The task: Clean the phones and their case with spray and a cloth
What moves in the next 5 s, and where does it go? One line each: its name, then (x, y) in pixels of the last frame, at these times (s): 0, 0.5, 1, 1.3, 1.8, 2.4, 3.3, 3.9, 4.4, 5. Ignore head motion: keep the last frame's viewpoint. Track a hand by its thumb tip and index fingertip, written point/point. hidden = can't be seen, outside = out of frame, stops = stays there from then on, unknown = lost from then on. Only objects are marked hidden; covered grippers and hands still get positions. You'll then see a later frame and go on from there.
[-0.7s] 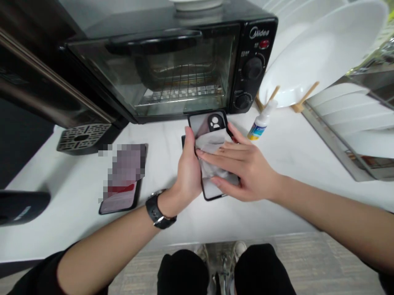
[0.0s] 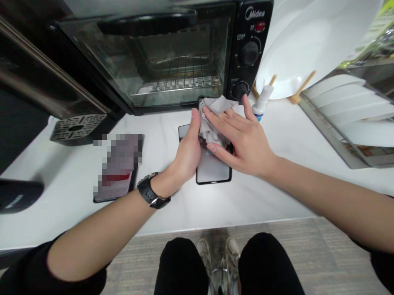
translucent black phone case: (214, 141) (189, 123) (211, 137) (211, 138) (187, 118) (198, 127) (202, 132) (210, 139) (193, 129) (215, 144)
gray cleaning cloth: (217, 120) (206, 143) (214, 117) (208, 138) (206, 134) (204, 152) (205, 147) (211, 123) (204, 153) (216, 124)
left hand: (196, 111)/(207, 102) (160, 98)/(193, 87) (194, 104)/(213, 98) (190, 105)/(215, 103) (153, 89)/(191, 79) (175, 99)/(207, 97) (179, 101)/(208, 96) (187, 106)/(212, 105) (171, 103)/(202, 99) (200, 109)/(218, 108)
right hand: (208, 147)/(202, 112) (207, 162)/(196, 164) (208, 145)/(207, 107) (205, 164)/(192, 140) (210, 148)/(195, 132) (205, 172)/(191, 157) (204, 171)/(190, 149) (205, 152)/(203, 115) (204, 174)/(189, 156) (203, 160)/(201, 116)

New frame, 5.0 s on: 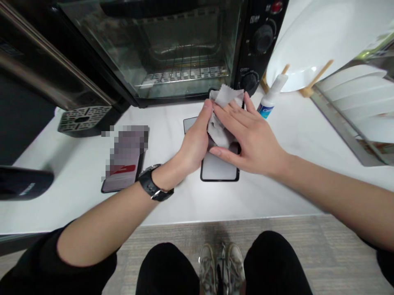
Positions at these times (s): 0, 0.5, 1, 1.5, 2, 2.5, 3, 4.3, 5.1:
translucent black phone case: (221, 137) (180, 105) (194, 113) (207, 121) (217, 130) (193, 110) (218, 131) (204, 124) (220, 135)
gray cleaning cloth: (223, 115) (210, 138) (222, 112) (212, 142) (220, 113) (208, 146) (223, 115) (211, 143) (220, 121)
left hand: (206, 100)/(225, 99) (150, 79)/(177, 61) unknown
right hand: (209, 152)/(207, 107) (213, 150)/(199, 142) (209, 148)/(210, 99) (210, 170)/(196, 141) (208, 149)/(208, 103) (209, 171)/(195, 154) (207, 148)/(212, 101) (208, 174)/(196, 147) (205, 162)/(203, 119)

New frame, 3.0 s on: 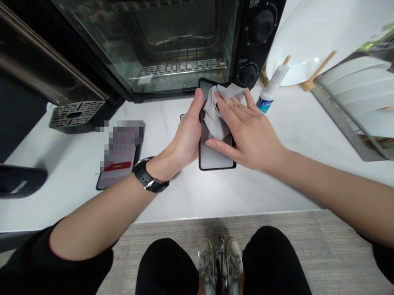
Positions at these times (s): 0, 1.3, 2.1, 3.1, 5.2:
translucent black phone case: (216, 126) (202, 119) (218, 130) (216, 129) (217, 135)
gray cleaning cloth: (221, 110) (208, 139) (218, 116) (214, 121) (218, 110)
left hand: (201, 88)/(216, 83) (183, 89)/(210, 83) (202, 92)/(222, 87) (197, 91)/(212, 84) (204, 98)/(221, 94)
right hand: (205, 144)/(210, 95) (205, 171)/(193, 143) (203, 158)/(201, 114) (204, 167)/(196, 130) (212, 137)/(206, 104)

